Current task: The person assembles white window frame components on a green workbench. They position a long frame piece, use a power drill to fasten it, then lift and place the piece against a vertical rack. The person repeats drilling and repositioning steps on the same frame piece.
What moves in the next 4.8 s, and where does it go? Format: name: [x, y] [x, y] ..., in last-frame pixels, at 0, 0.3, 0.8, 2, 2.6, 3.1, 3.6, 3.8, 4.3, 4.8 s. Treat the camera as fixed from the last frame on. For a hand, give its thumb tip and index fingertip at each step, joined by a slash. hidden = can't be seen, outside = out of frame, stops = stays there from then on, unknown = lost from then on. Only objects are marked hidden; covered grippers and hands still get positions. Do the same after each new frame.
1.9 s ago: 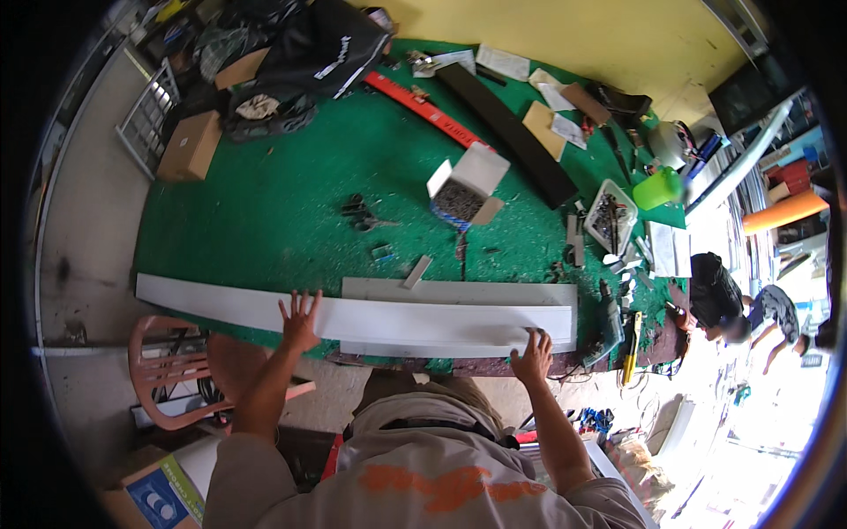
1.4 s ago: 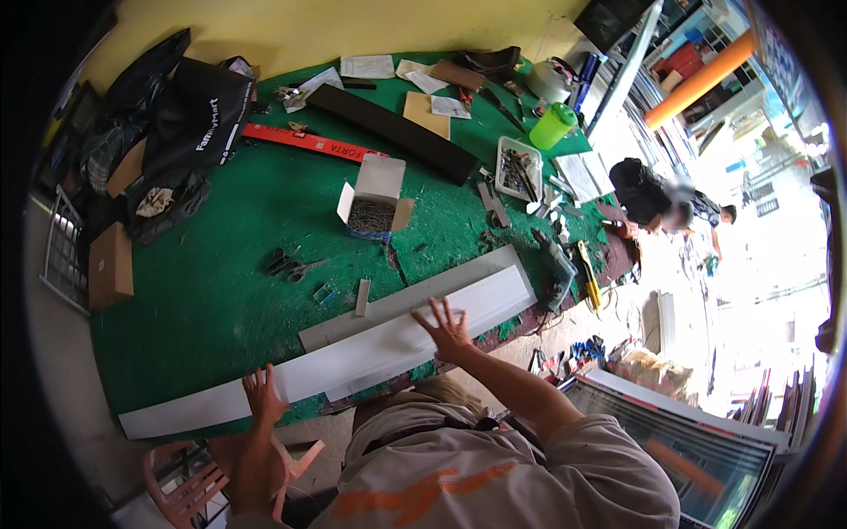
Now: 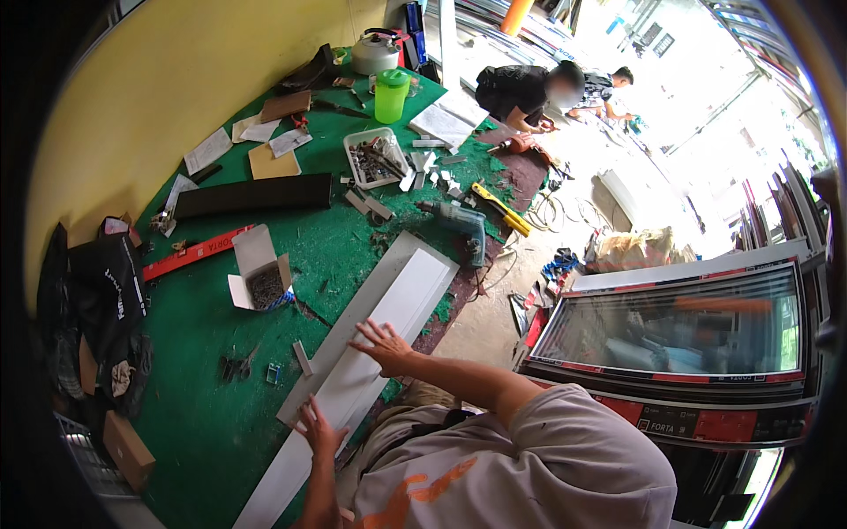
long white frame profile: [327, 413] [339, 397] [341, 395] [370, 350] [367, 357] [364, 358] [362, 364] [361, 364] [360, 362] [364, 357]
small aluminium angle bracket: hidden hidden [453, 160] [453, 160] [450, 214] [429, 256] [429, 242] [432, 248] [428, 260] [424, 261]
left hand: [347, 432]/[307, 397] [352, 421]/[313, 386] [349, 424]/[313, 390] [430, 311]/[389, 281] [434, 306]/[394, 278] [431, 303]/[395, 276] [432, 304]/[395, 276] [431, 303]/[395, 276] [435, 297]/[397, 271] [437, 285]/[407, 259]
right hand: [387, 369]/[352, 339] [413, 351]/[389, 317] [411, 343]/[396, 319] [464, 181]/[464, 175] [455, 221]/[457, 224] [434, 261]/[434, 267] [433, 255]/[433, 260] [437, 259]/[437, 263] [433, 272]/[436, 268] [430, 275]/[433, 269]

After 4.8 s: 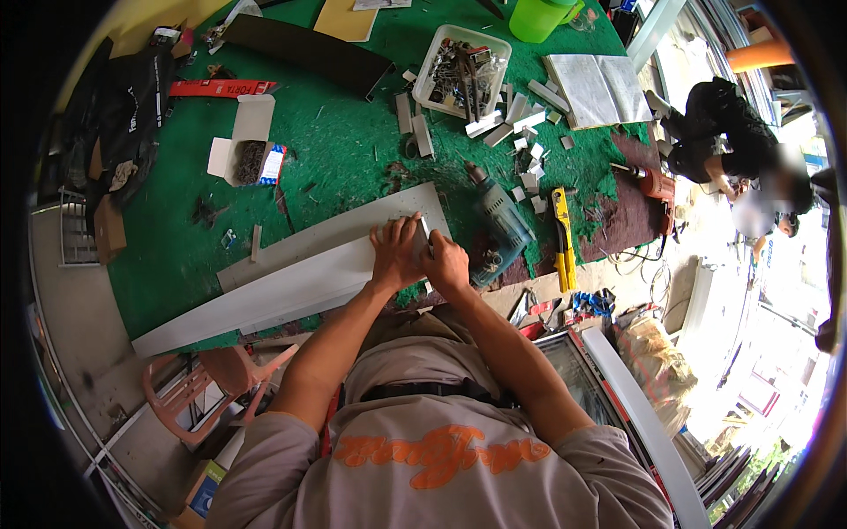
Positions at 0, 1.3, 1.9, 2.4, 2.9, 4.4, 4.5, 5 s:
teal power drill: [502, 216] [502, 216] [501, 217] [522, 224] [487, 309] [420, 286] stops
right hand: [425, 249]/[434, 245] [530, 273]/[532, 269] [512, 229]/[514, 232] [528, 248]/[528, 235] [491, 347]/[512, 299] [438, 339]/[459, 284] stops

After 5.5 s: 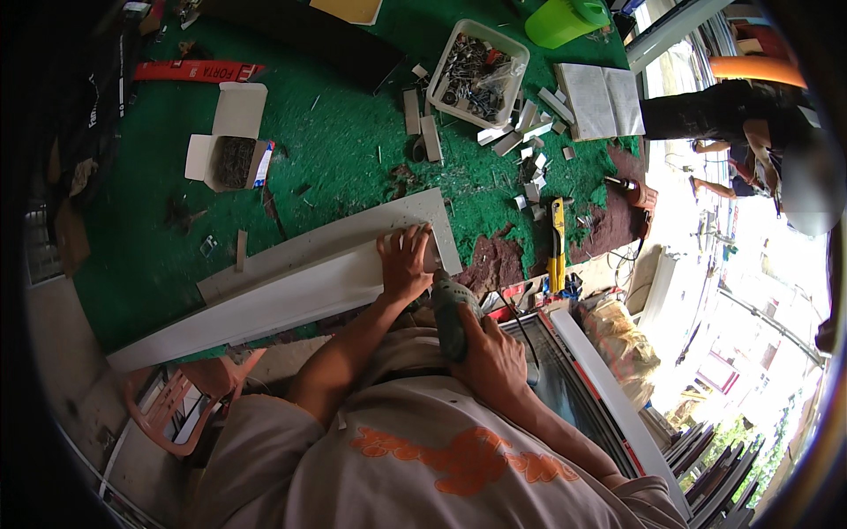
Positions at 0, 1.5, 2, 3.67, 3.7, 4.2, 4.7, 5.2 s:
long white frame profile: [282, 300] [284, 300] [278, 300] [261, 311] stops
teal power drill: [453, 316] [457, 311] [452, 313] [500, 222] stops
yellow hand rivet gun: [557, 245] [557, 245] [557, 245] [558, 237] [559, 239] [547, 310] [532, 334] [366, 356]
left hand: [437, 267]/[426, 226] [435, 270]/[424, 226] [429, 267]/[424, 226] [329, 196]/[313, 177] [289, 179]/[278, 164] [246, 153]/[244, 148] [236, 156]/[239, 156] [291, 234]/[293, 240]
right hand: [450, 360]/[463, 303] [455, 357]/[458, 302] [454, 355]/[460, 298] [545, 243]/[559, 233] [547, 245]/[560, 235] [555, 303]/[560, 302] [549, 312]/[550, 305] [395, 326]/[395, 322]

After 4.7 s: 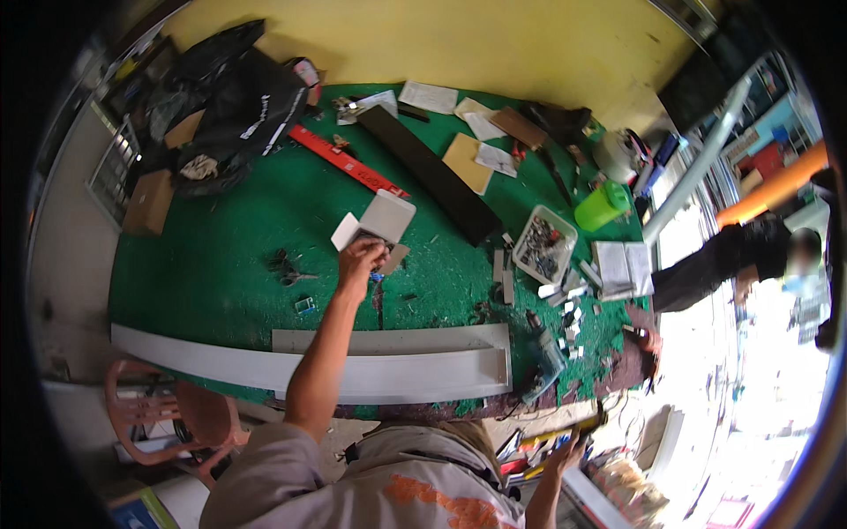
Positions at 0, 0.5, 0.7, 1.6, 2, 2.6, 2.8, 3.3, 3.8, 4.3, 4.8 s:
yellow hand rivet gun: [562, 443] [489, 369] [490, 371] [540, 388] [528, 416] [511, 412] stops
left hand: [381, 246]/[382, 247] [459, 294]/[453, 301] [458, 296]/[454, 304] [490, 406]/[483, 416] [490, 391]/[486, 349] [496, 386]/[494, 348] stops
right hand: [576, 430]/[575, 427] [494, 380]/[488, 385] [497, 382]/[490, 389] [532, 396]/[527, 393] [517, 414]/[526, 404] [502, 416]/[513, 405] [501, 414]/[513, 406] [496, 414]/[506, 414] [493, 413]/[506, 414] [497, 413]/[510, 415] [502, 420]/[513, 414]

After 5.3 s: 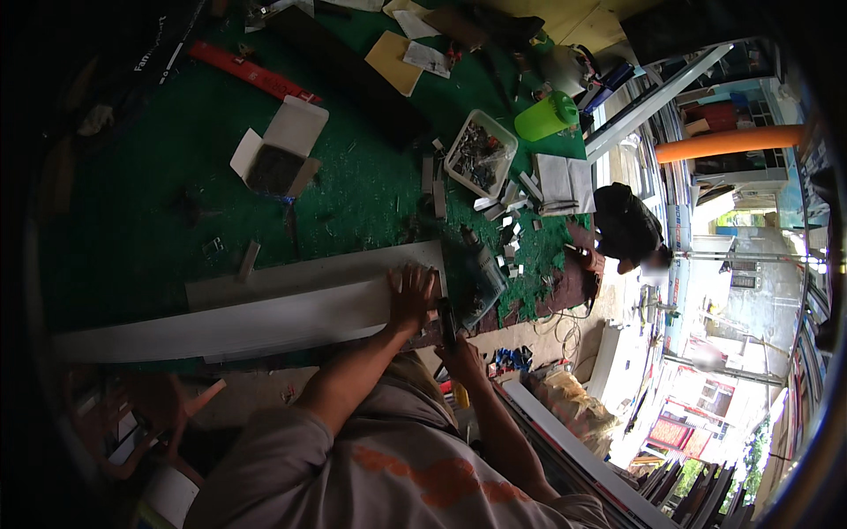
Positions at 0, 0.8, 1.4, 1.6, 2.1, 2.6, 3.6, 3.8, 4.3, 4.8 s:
yellow hand rivet gun: [450, 336] [465, 333] [469, 393] [464, 393] [497, 361] [499, 327] [606, 364] [611, 352] [538, 302] [531, 284]
left hand: [434, 311]/[431, 270] [444, 308]/[435, 265] [261, 169]/[260, 158] [264, 158]/[260, 157] [339, 182]/[337, 174] [494, 246]/[490, 243] [555, 384]/[537, 353] [551, 363]/[530, 348] [719, 412]/[713, 443] [465, 323]/[461, 305]
right hand: [441, 350]/[456, 334] [457, 336]/[463, 342] [461, 394]/[462, 390] [451, 395]/[452, 392] [477, 364]/[480, 356] [463, 338]/[460, 321] [549, 351]/[552, 326] [558, 338]/[555, 304] [526, 289]/[527, 287] [504, 278]/[524, 271]

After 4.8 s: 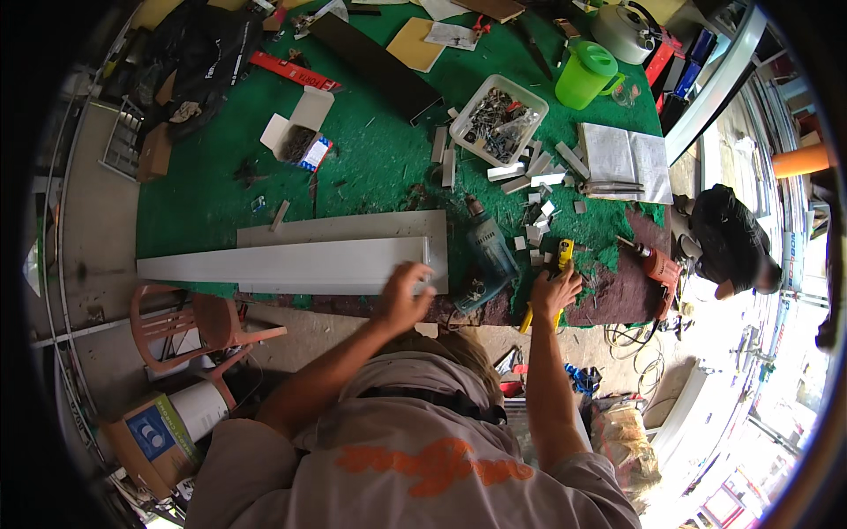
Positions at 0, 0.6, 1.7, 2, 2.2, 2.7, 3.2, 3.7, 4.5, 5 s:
teal power drill: [488, 247] [491, 242] [443, 293] [436, 291] [440, 290] [459, 286] [427, 290] [390, 257] [378, 233] [379, 226]
left hand: [435, 298]/[433, 276] [427, 293]/[428, 238] [429, 292]/[428, 239] [428, 291]/[428, 239] [430, 292]/[429, 237] [429, 292]/[428, 238] [431, 290]/[430, 238] [437, 293]/[433, 241] [435, 295]/[433, 244] [421, 278]/[432, 246]
right hand: [540, 270]/[567, 266] [508, 260]/[508, 265] [444, 333]/[473, 304] [439, 329]/[468, 301] [442, 329]/[472, 301] [460, 326]/[491, 301] [441, 337]/[471, 302] [421, 316]/[450, 279] [411, 311]/[438, 266] [399, 304]/[425, 262]

